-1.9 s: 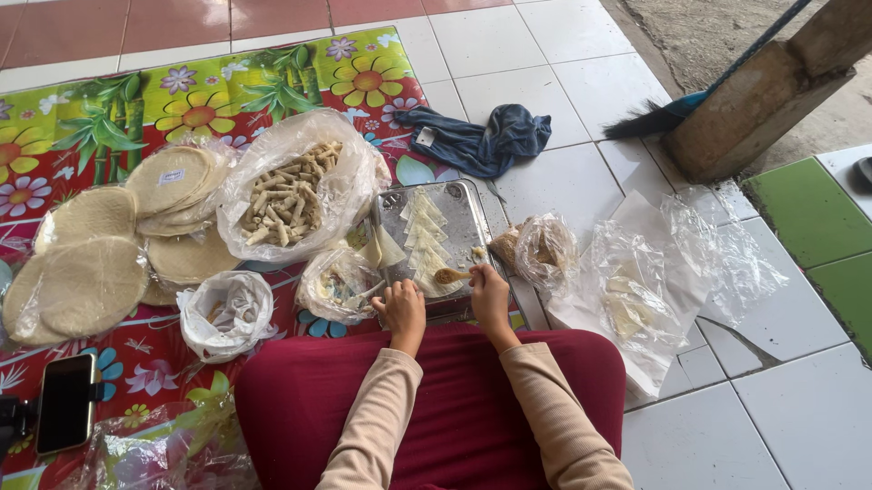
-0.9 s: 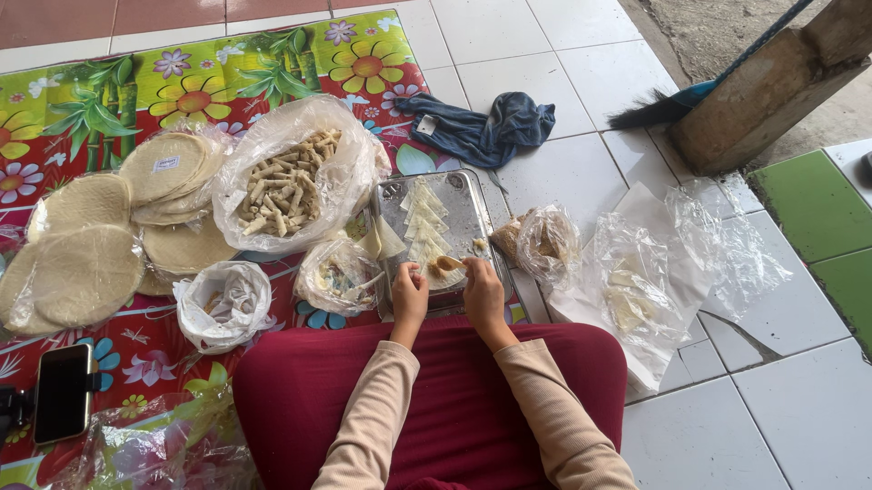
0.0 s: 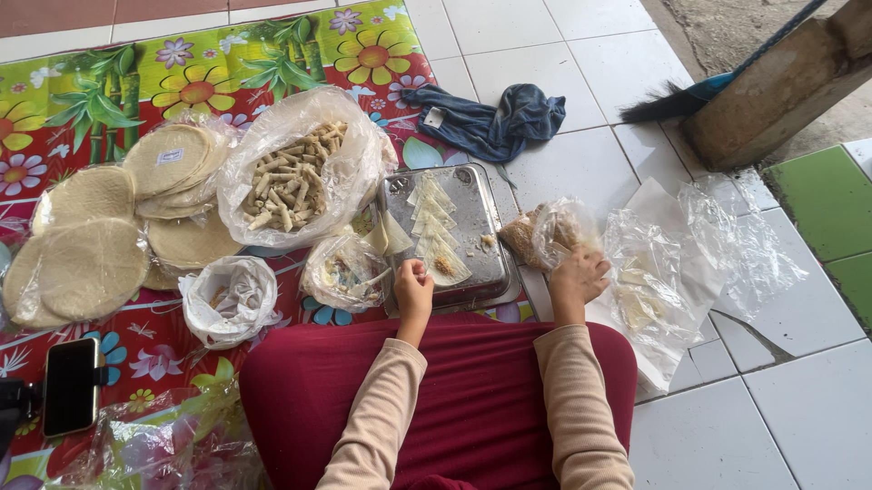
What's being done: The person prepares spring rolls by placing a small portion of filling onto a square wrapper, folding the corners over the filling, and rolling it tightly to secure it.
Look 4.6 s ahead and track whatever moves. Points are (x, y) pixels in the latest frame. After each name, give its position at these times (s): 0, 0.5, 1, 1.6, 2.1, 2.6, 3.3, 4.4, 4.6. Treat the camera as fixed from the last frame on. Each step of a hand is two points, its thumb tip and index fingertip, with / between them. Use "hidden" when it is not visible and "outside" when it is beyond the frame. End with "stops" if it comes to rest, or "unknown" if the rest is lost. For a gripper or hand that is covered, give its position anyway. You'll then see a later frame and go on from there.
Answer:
triangular spring roll wrapper: (447, 269) (445, 270) (444, 271) (440, 269) (438, 260) (442, 259) (438, 252) (439, 246) (438, 245)
left hand: (429, 275)/(420, 264) (439, 269)/(436, 259) (436, 271)/(435, 263) (434, 270)/(435, 265) (434, 260)/(433, 258) (439, 259)/(434, 259) (436, 255)/(435, 253) stops
right hand: (570, 265)/(577, 247) (459, 277)/(472, 272) (452, 271)/(459, 265) (450, 275)/(445, 262) (446, 259)/(447, 256) (444, 257)/(450, 255) (442, 257)/(444, 250) (443, 252)/(444, 249) (444, 249)/(445, 246)

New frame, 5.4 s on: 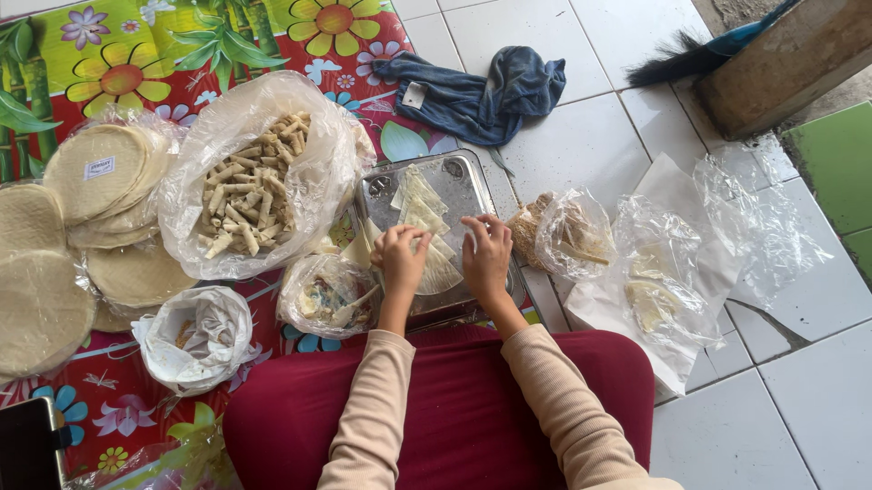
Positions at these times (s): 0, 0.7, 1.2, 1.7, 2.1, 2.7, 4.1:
small wooden spoon: (586, 253) (581, 251) (578, 250) (579, 247) (579, 247) (448, 282) (590, 253)
triangular spring roll wrapper: (417, 241) (244, 223) hidden hidden hidden hidden hidden
left hand: (431, 241)/(423, 240) (235, 204)/(226, 200) (431, 287)/(414, 279) (421, 290)/(405, 287) (424, 291)/(411, 285) (422, 283)/(410, 273) (436, 283)/(440, 273)
right hand: (468, 235)/(466, 222) (565, 251)/(563, 241) (581, 257)/(589, 251) (580, 250)/(587, 260) (597, 250)/(598, 253) (471, 292)/(462, 275) (450, 282)/(460, 280)

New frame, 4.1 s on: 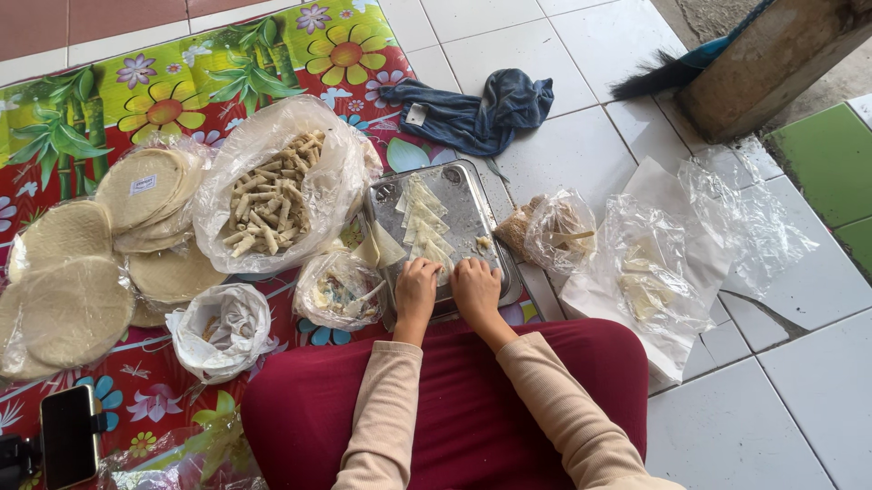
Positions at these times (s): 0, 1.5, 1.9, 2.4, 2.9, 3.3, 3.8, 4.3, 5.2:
triangular spring roll wrapper: (441, 268) (439, 257) (437, 255) (435, 255) (433, 252) (433, 247) (430, 244) (305, 199) hidden
left hand: (437, 274)/(440, 264) (434, 259)/(430, 256) (430, 258)/(431, 254) (433, 263)/(429, 257) (430, 256)/(427, 252) (428, 253)/(428, 248) (434, 253)/(427, 240) (312, 209)/(292, 204) (423, 276)/(412, 266)
right hand: (450, 274)/(460, 271) (439, 259)/(446, 258) (438, 259)/(439, 257) (438, 258)/(440, 254) (438, 257)/(438, 248) (433, 252)/(436, 245) (438, 238)/(444, 228) (589, 247)/(595, 234) (599, 246)/(590, 245)

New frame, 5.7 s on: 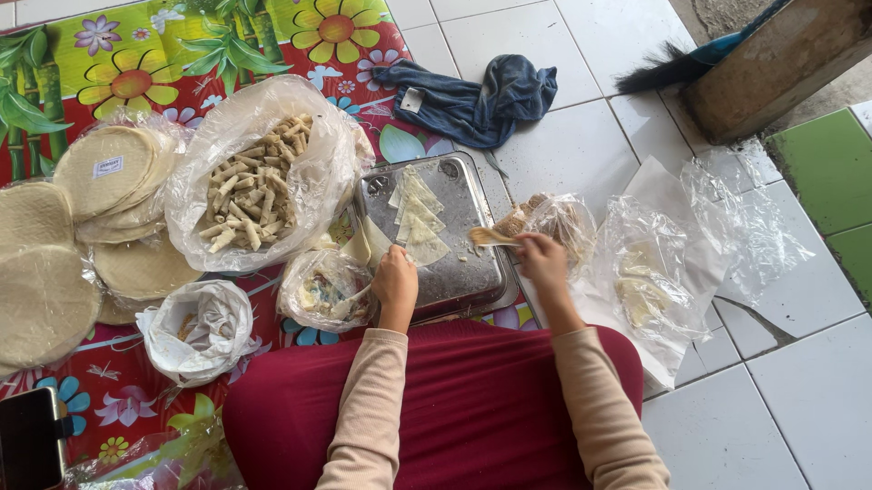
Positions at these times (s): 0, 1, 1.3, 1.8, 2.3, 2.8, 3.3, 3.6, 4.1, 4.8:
small wooden spoon: (492, 238) (534, 234) (555, 248) (569, 251) stops
left hand: (407, 260)/(401, 253) (408, 257)/(400, 252) (415, 247)/(410, 245) (420, 259)/(422, 249) (415, 263)/(422, 251) (415, 245)/(410, 242) (420, 247)/(418, 243) (419, 241)/(419, 236) stops
right hand: (526, 241)/(516, 238) (566, 240)/(558, 237) (573, 255)/(570, 241) (440, 252)/(451, 248) (441, 249)/(448, 248) (427, 251)/(426, 246) (429, 257)/(428, 247) (425, 238)/(434, 239) (427, 240)/(428, 237) (425, 235)/(425, 232)

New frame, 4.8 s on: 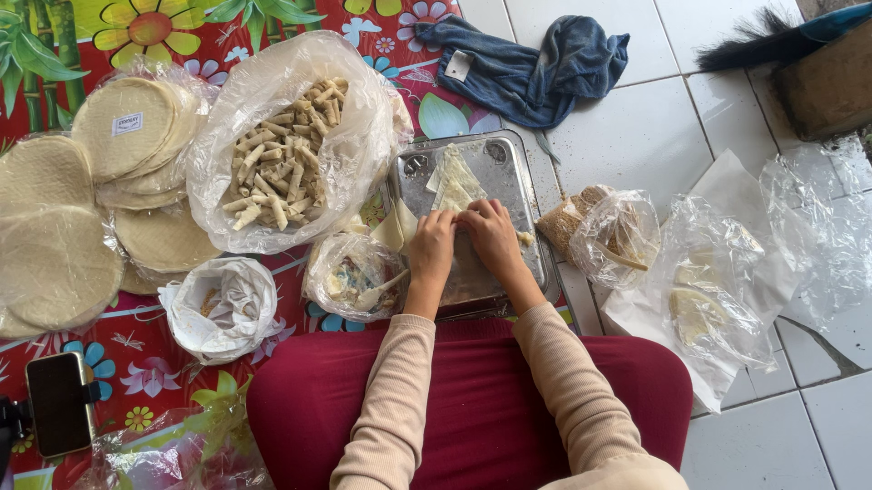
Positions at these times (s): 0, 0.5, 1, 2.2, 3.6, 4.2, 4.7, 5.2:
small wooden spoon: (624, 259) (624, 259) (624, 259) (624, 259) (646, 250) (494, 273) (491, 266) (594, 253)
triangular spring roll wrapper: (455, 199) (455, 199) (455, 199) (455, 199) (471, 255) stops
left hand: (454, 226)/(451, 217) (454, 221)/(452, 214) (448, 213)/(448, 208) (367, 187)/(364, 185) (449, 260)/(446, 251) (451, 259)/(449, 246) (453, 257)/(448, 249) (470, 254)/(466, 250)
right hand: (460, 222)/(460, 218) (461, 217)/(461, 213) (458, 217)/(462, 208) (580, 187)/(577, 180) (662, 265)/(660, 267) (511, 272)/(513, 271) (510, 275)/(509, 272) (613, 258)/(609, 258)

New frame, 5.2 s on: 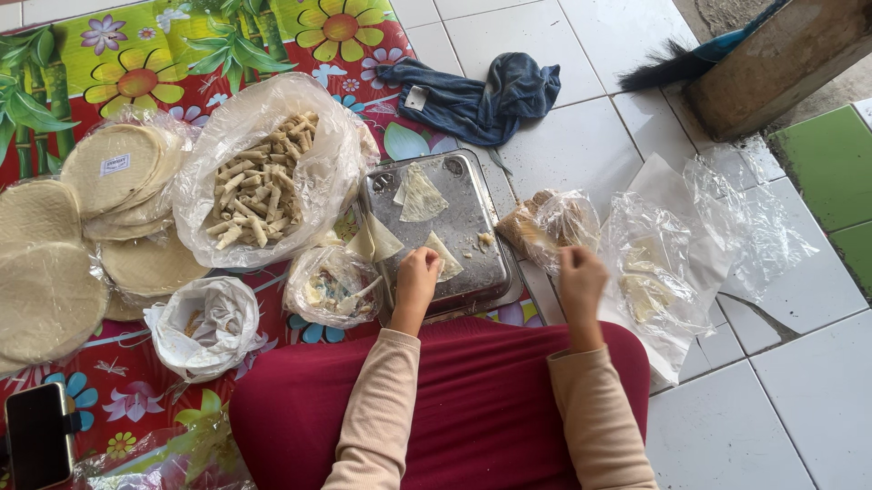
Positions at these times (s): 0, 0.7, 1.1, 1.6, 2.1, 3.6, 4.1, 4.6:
small wooden spoon: (545, 245) (577, 237) stops
triangular spring roll wrapper: (443, 259) (444, 258) (440, 256) (440, 256) (440, 253) (436, 249) (434, 248) (432, 242)
right hand: (564, 251)/(562, 252) (593, 243)/(594, 248) (458, 268)/(474, 262) (452, 270)/(462, 265) (450, 273)/(462, 265) (439, 265)/(444, 262) (437, 257)/(441, 255) (436, 257)/(436, 248)

